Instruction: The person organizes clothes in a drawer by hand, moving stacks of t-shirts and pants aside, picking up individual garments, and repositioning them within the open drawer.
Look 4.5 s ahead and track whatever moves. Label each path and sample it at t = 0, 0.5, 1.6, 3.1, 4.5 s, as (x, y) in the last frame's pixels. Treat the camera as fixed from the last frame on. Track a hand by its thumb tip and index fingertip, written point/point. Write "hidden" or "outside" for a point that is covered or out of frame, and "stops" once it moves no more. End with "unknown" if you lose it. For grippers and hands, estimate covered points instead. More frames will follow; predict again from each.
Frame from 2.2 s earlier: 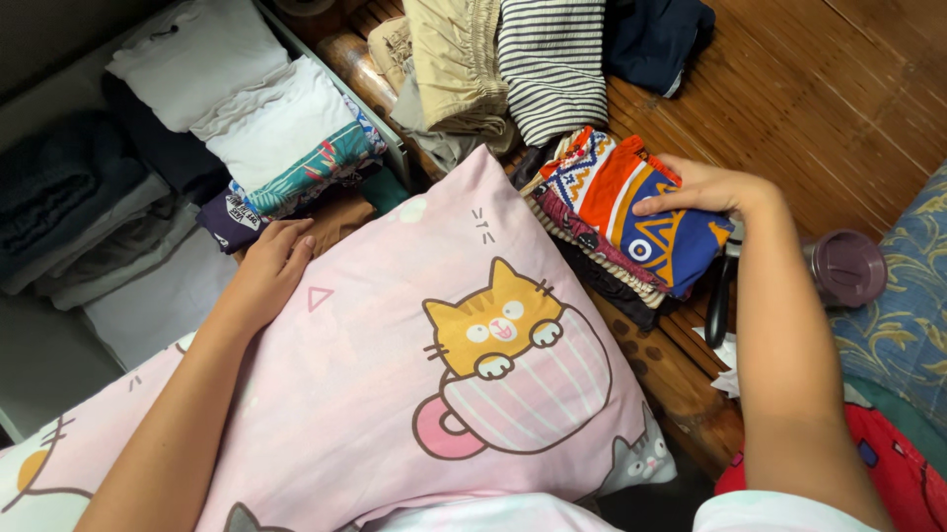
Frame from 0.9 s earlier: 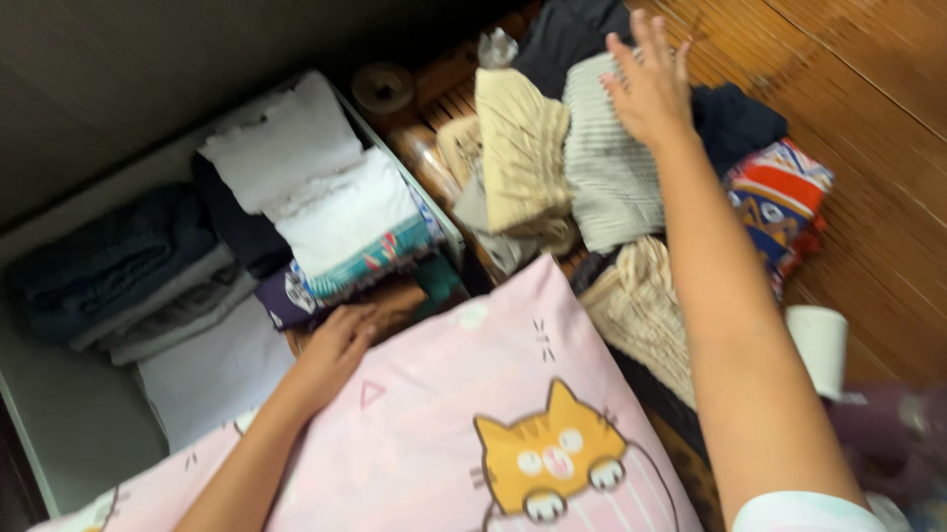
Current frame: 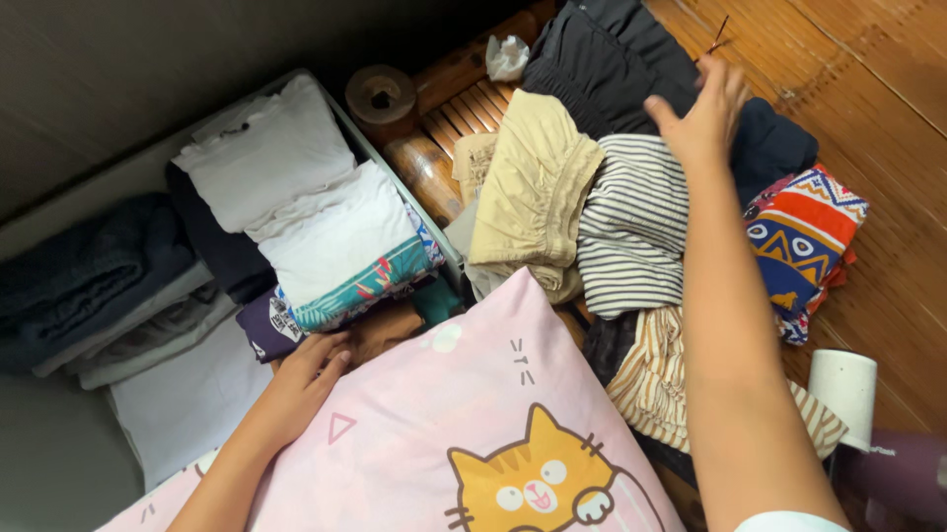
orange and blue patterned shorts: (803, 241) (803, 241) (803, 241) (803, 241) (780, 226)
magenta printed garment: (767, 198) (767, 198) (767, 198) hidden (708, 286)
left hand: (346, 357)/(347, 337) (346, 358)/(348, 339) (339, 360)/(341, 344) (303, 459)/(303, 434) (304, 412)/(309, 391)
right hand: (656, 96)/(691, 66) (612, 141)/(629, 106) (615, 129)/(641, 104) (664, 323)/(659, 274) (694, 305)/(743, 217)

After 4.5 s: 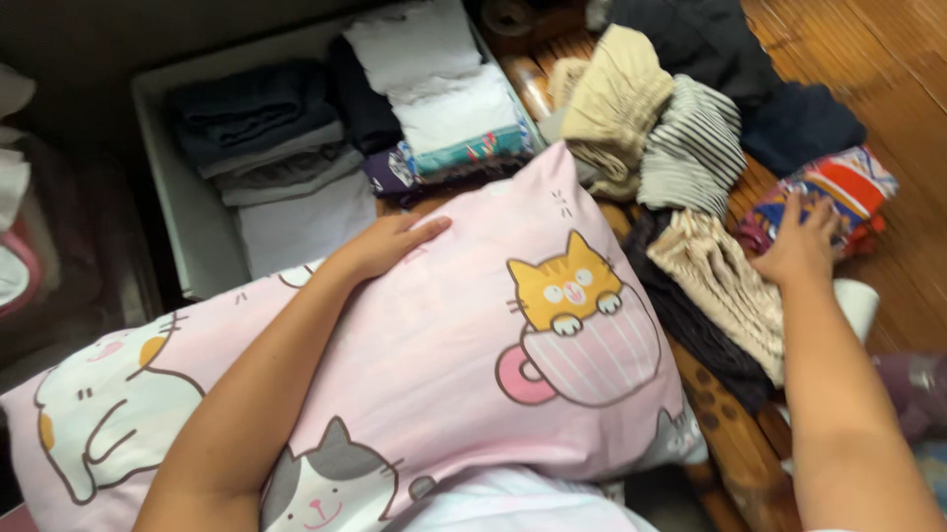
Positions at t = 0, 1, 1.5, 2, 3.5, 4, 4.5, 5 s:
orange and blue patterned shorts: (832, 195) (821, 209) (786, 166) (725, 92) (305, 180) (337, 168) (362, 134) (249, 108)
magenta printed garment: (761, 228) (759, 238) (763, 163) (770, 13) (323, 242) (334, 230) (289, 196) (330, 224)
left hand: (443, 226)/(432, 233) (451, 241)/(440, 261) (488, 279)/(463, 295) (489, 198)/(470, 100) (299, 174)/(310, 183) (298, 152)/(333, 173) (297, 188)/(293, 187) (328, 250)/(325, 244)
right hand: (742, 259)/(800, 184) (758, 273)/(792, 195) unknown

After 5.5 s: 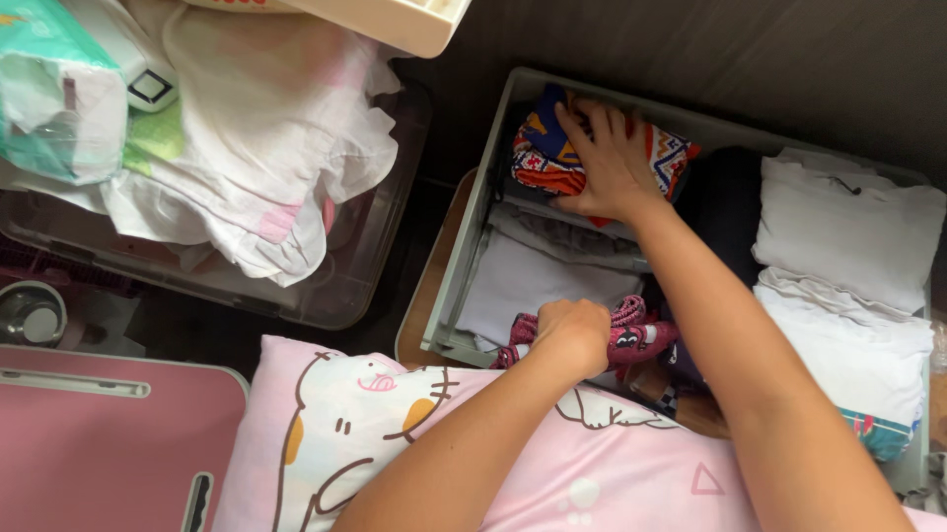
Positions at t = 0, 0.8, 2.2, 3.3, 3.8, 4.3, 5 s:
orange and blue patterned shorts: (599, 152) (598, 165) (698, 236) stops
magenta printed garment: (618, 334) (629, 345) (632, 308) (801, 347) (789, 372) hidden hidden
stack of white, teal and blue floral clothes: (851, 355) (851, 355) (864, 370) outside outside (916, 452) (874, 419)
left hand: (588, 357)/(594, 340) (595, 357)/(601, 342) (635, 316)/(604, 282) (828, 340)/(831, 298) (819, 408)/(860, 373) (692, 430)/(693, 351) (747, 389)/(759, 322)
right hand: (554, 199)/(565, 106) (558, 222)/(545, 141) (768, 416)/(795, 316) outside outside (733, 455)/(741, 360) (778, 350)/(800, 313)

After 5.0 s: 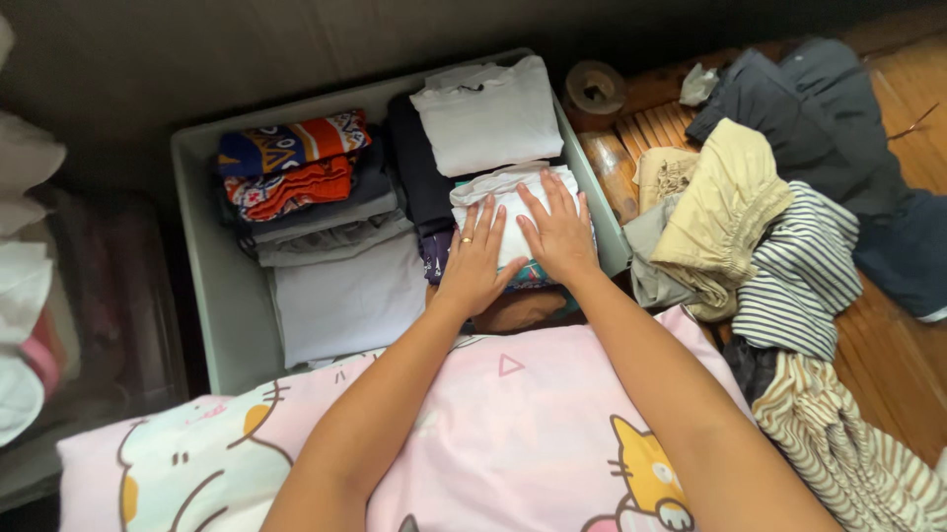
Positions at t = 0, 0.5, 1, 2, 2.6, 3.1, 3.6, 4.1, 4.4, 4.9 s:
stack of white, teal and blue floral clothes: (515, 219) (511, 232) (485, 233) (521, 243) stops
cream drawer front panel: outside outside outside outside outside outside outside (115, 169) outside (381, 375)
gray-green plastic drawer of clothes: (397, 219) (397, 219) (397, 219) (385, 203) (385, 199) (428, 191) (439, 186) (442, 230) stops
left hand: (522, 261)/(497, 207) (510, 281)/(449, 218) (490, 338)/(464, 316) (487, 323)/(489, 308) (496, 323)/(487, 316) (297, 145)/(235, 155) outside outside outside (114, 402)/(194, 377)
right hand: (520, 220)/(520, 186) (497, 241)/(500, 179) (539, 214)/(553, 164) (541, 304)/(548, 290) (551, 302)/(554, 293) (543, 299)/(544, 290) (541, 291)/(532, 273) (524, 261)/(520, 196) (486, 241)/(642, 184) (458, 395)/(419, 375)

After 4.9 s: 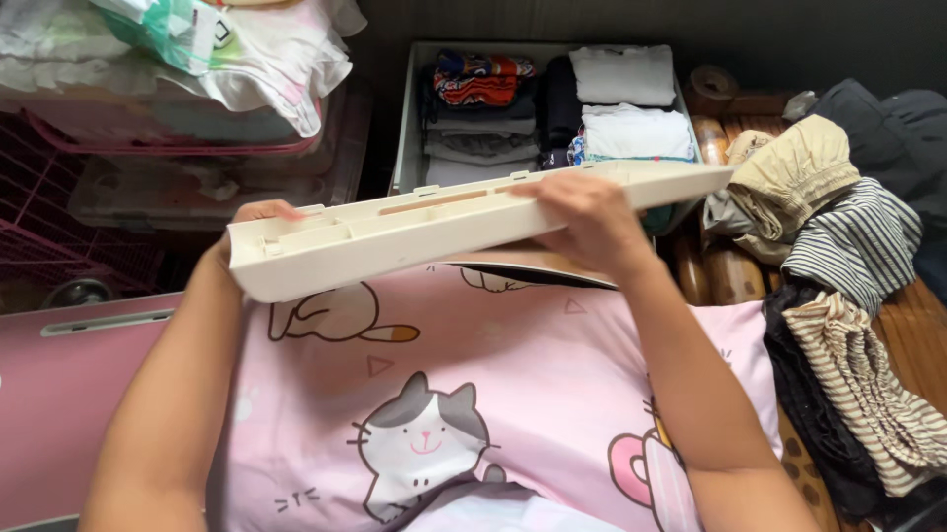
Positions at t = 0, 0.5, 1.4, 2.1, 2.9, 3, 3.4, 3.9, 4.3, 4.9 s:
cream drawer front panel: (473, 222) (420, 232) (519, 234) (521, 232) (474, 258) (470, 261) (458, 279) (459, 285) (463, 284) (485, 266)
gray-green plastic drawer of clothes: (545, 130) (545, 130) (545, 130) (509, 119) (454, 129) (454, 134) (467, 161) (475, 162) (482, 163) (481, 151)
left hand: (294, 210)/(338, 218) (209, 156)/(282, 181) (362, 245)/(360, 217) (374, 241)/(368, 213) (324, 265)/(311, 246) (328, 263)/(313, 246) (334, 268)/(317, 250) stops
right hand: (529, 224)/(513, 184) (486, 261)/(458, 205) (545, 243)/(529, 204) (675, 252)/(715, 182) (640, 282)/(666, 216) (650, 266)/(674, 226) (643, 334)/(648, 305) (622, 348)/(636, 309) (622, 337)/(647, 301) (677, 276)/(687, 251)

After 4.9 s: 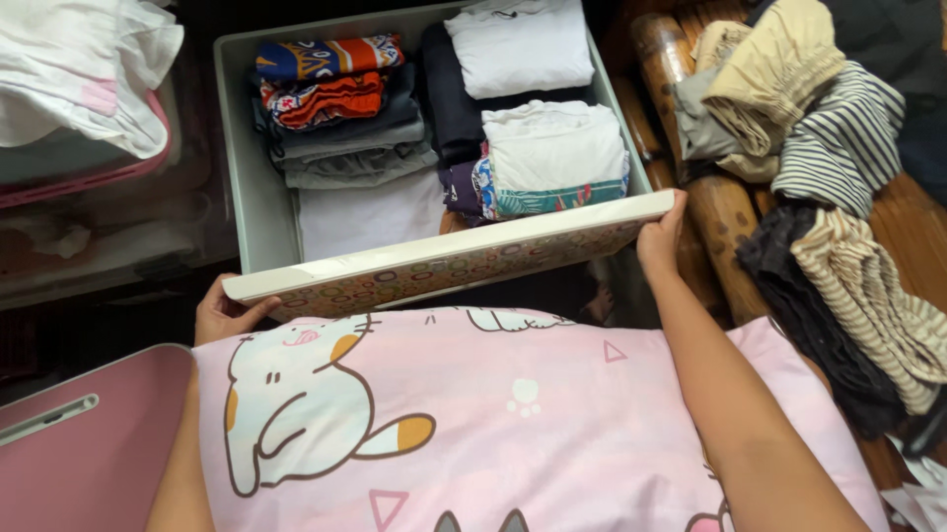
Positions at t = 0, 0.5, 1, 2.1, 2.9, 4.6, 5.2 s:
cream drawer front panel: (456, 257) (444, 265) (453, 266) (474, 282) (474, 271) (538, 274) (542, 283)
gray-green plastic drawer of clothes: (432, 136) (433, 137) (435, 129) (428, 147) (429, 142) (444, 149) (471, 146)
left hand: (273, 299)/(255, 288) (279, 305)/(261, 290) (286, 314)/(266, 294) (287, 311)/(287, 300) (211, 294)/(245, 287) (605, 27)/(589, 28) (610, 31)/(602, 29)
right hand: (655, 220)/(662, 192) (661, 214)/(641, 205) (707, 202)/(677, 214) (701, 210)/(690, 196) (662, 237)/(649, 217) (621, 248)/(615, 244) (617, 250)/(606, 244)

